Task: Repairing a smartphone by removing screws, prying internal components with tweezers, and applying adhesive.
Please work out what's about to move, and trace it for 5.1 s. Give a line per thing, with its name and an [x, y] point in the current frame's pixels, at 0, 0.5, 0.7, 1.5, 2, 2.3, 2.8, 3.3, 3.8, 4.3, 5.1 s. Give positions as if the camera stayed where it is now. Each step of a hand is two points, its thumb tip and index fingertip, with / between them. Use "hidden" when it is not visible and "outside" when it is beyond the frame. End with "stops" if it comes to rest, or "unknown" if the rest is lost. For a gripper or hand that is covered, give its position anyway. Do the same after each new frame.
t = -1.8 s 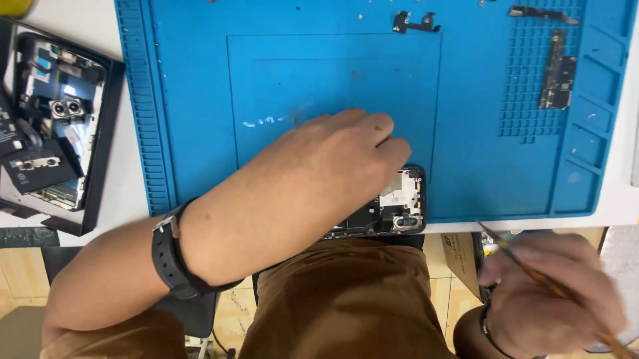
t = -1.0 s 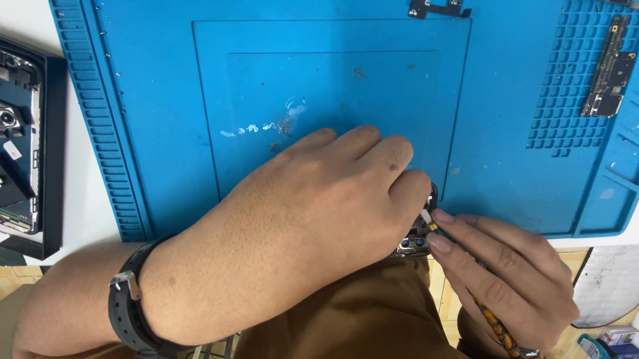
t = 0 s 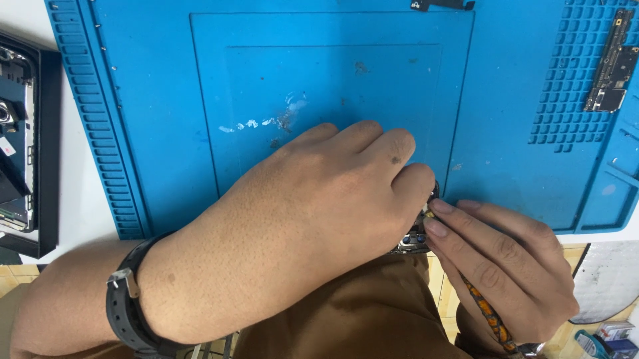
opened black smartphone chassis: [412, 239] [413, 237] [414, 238] [414, 242] [414, 243] [418, 233] [386, 258] [401, 251] [387, 258] [381, 256] [383, 254]
orange patterned precision knife: [473, 293] [480, 286] [482, 287] [473, 287] [471, 287] [501, 304] outside outside outside hidden hidden
long silver tweezers: hidden hidden hidden hidden hidden hidden outside outside outside outside [514, 272]
left hand: [380, 172]/[374, 210] [373, 169]/[371, 207] [372, 168]/[371, 210] [375, 168]/[372, 209] [372, 169]/[373, 206] [368, 187]/[367, 214] [403, 225]/[415, 214] [404, 317]/[443, 204] [345, 283]/[442, 213] [332, 285]/[449, 199] [338, 302]/[455, 191]
right hand: [425, 230]/[429, 221] [427, 233]/[430, 222] [428, 235]/[432, 222] [423, 231]/[429, 223] [423, 226]/[428, 224] [439, 271]/[443, 235] outside outside outside unknown

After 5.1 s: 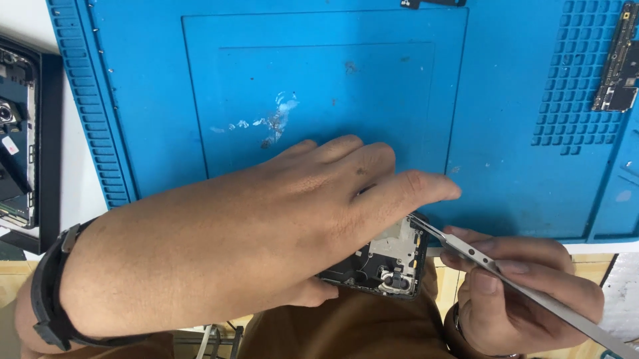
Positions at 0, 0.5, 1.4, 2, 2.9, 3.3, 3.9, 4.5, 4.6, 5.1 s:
long silver tweezers: [514, 284] [511, 283] [497, 307] [506, 301] [513, 301] [513, 301] [513, 297] [515, 298] [513, 298] [506, 306]
left hand: [330, 309]/[447, 197] [327, 304]/[447, 198] [306, 253]/[455, 234] [334, 253]/[449, 242] [304, 261]/[448, 239] [315, 256]/[446, 243] [305, 244]/[453, 241] [309, 256]/[453, 239] [311, 258]/[454, 236] [317, 272]/[454, 236]
right hand: [485, 270]/[519, 267] [479, 269]/[511, 263] [464, 286]/[502, 292] [477, 284]/[510, 281] [481, 286]/[509, 278] [476, 281]/[507, 277] [477, 280]/[517, 277] [483, 280]/[522, 281] [480, 280]/[520, 281] [477, 291]/[523, 291]

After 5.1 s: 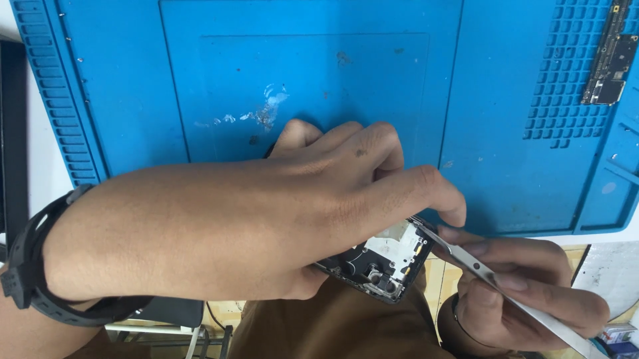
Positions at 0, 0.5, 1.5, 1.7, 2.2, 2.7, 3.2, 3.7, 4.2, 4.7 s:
long silver tweezers: [509, 297] [512, 291] [513, 294] [517, 289] [529, 284] [533, 280] [529, 285] [529, 292] [530, 288] [533, 278]
left hand: [315, 269]/[458, 228] [315, 273]/[461, 226] [307, 261]/[455, 231] [308, 262]/[454, 232] [309, 262]/[451, 237] [306, 265]/[454, 237] [308, 256]/[455, 235] [311, 264]/[458, 232] stops
right hand: [477, 283]/[523, 281] [481, 277]/[523, 277] [484, 280]/[524, 279] [490, 279]/[524, 278] [504, 273]/[527, 268] [508, 269]/[523, 263] [507, 274]/[531, 267] [505, 279]/[532, 273] [507, 275]/[529, 269] [507, 266]/[528, 257]

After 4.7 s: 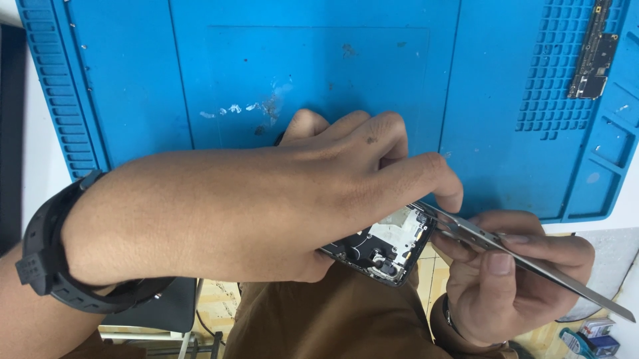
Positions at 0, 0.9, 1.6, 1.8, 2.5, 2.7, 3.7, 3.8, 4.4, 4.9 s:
opened black smartphone chassis: [375, 240] [393, 199] [391, 200] [393, 200] [387, 203] stops
long silver tweezers: [524, 261] [560, 227] [560, 229] [562, 228] [572, 223] [571, 223] [576, 221] stops
left hand: [312, 253]/[454, 217] [341, 231]/[441, 165] [348, 232]/[445, 168] [347, 231]/[440, 171] [347, 235]/[444, 173] [345, 235]/[442, 174] [348, 242]/[447, 169] [347, 240]/[445, 169] [348, 237]/[443, 177] [348, 235]/[445, 179]
right hand: [500, 250]/[519, 243] [557, 210]/[522, 191] [545, 206]/[519, 193] [541, 211]/[517, 190] [550, 201]/[523, 183] [551, 197]/[521, 181] [553, 197]/[523, 179] [553, 197]/[523, 180] [558, 196]/[521, 178] [564, 197]/[528, 180]

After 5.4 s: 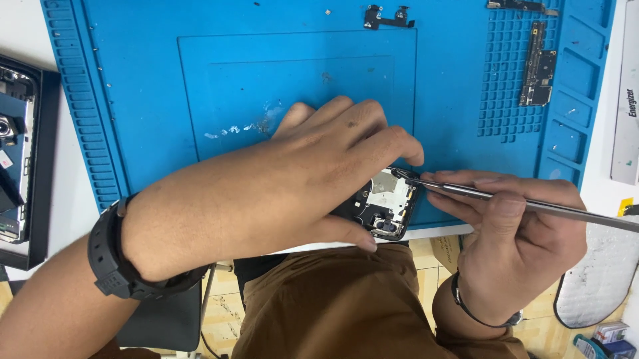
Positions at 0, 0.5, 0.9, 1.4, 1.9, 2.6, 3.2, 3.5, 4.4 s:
opened black smartphone chassis: [369, 204] [368, 209] [379, 212] [407, 210] [433, 194] [428, 198] [400, 193] [386, 215] [388, 215]
long silver tweezers: [525, 203] [523, 202] [546, 202] [547, 237] [428, 259] [439, 257] [444, 255] [430, 196] [449, 263]
left hand: [365, 251]/[415, 168] [376, 165]/[399, 162] [386, 147]/[384, 175] [412, 154]/[408, 167] [444, 157]/[428, 158] [442, 158]/[434, 153] [416, 165]/[411, 162] [408, 182]/[398, 175] [366, 172]/[387, 189]
right hand: [514, 189]/[490, 177] [513, 187]/[492, 175] [524, 183]/[494, 170] [530, 223]/[497, 200] [419, 253]/[423, 238] [421, 237]/[427, 226] [425, 233]/[429, 222] [429, 204]/[434, 188] [435, 234]/[436, 219]

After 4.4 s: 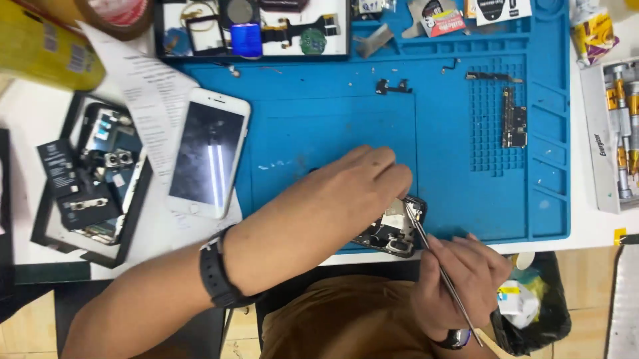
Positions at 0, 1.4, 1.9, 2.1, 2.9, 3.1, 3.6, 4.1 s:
opened black smartphone chassis: [387, 227] [350, 202] [340, 209] [339, 211] [331, 207] [328, 206] stops
long silver tweezers: [444, 276] [532, 244] [438, 210] [433, 208] [417, 211] [406, 207] [396, 203] [395, 202]
left hand: [371, 196]/[386, 207] [290, 178]/[323, 187] [281, 195]/[291, 204] [283, 188]/[290, 205] [283, 190]/[290, 202] [286, 190]/[292, 203] [286, 190]/[292, 204] [292, 183]/[292, 201]
right hand: [431, 250]/[433, 240] [499, 211]/[487, 238] [405, 195]/[416, 194] [405, 194]/[414, 195] [395, 194]/[404, 193] [387, 190]/[395, 191] stops

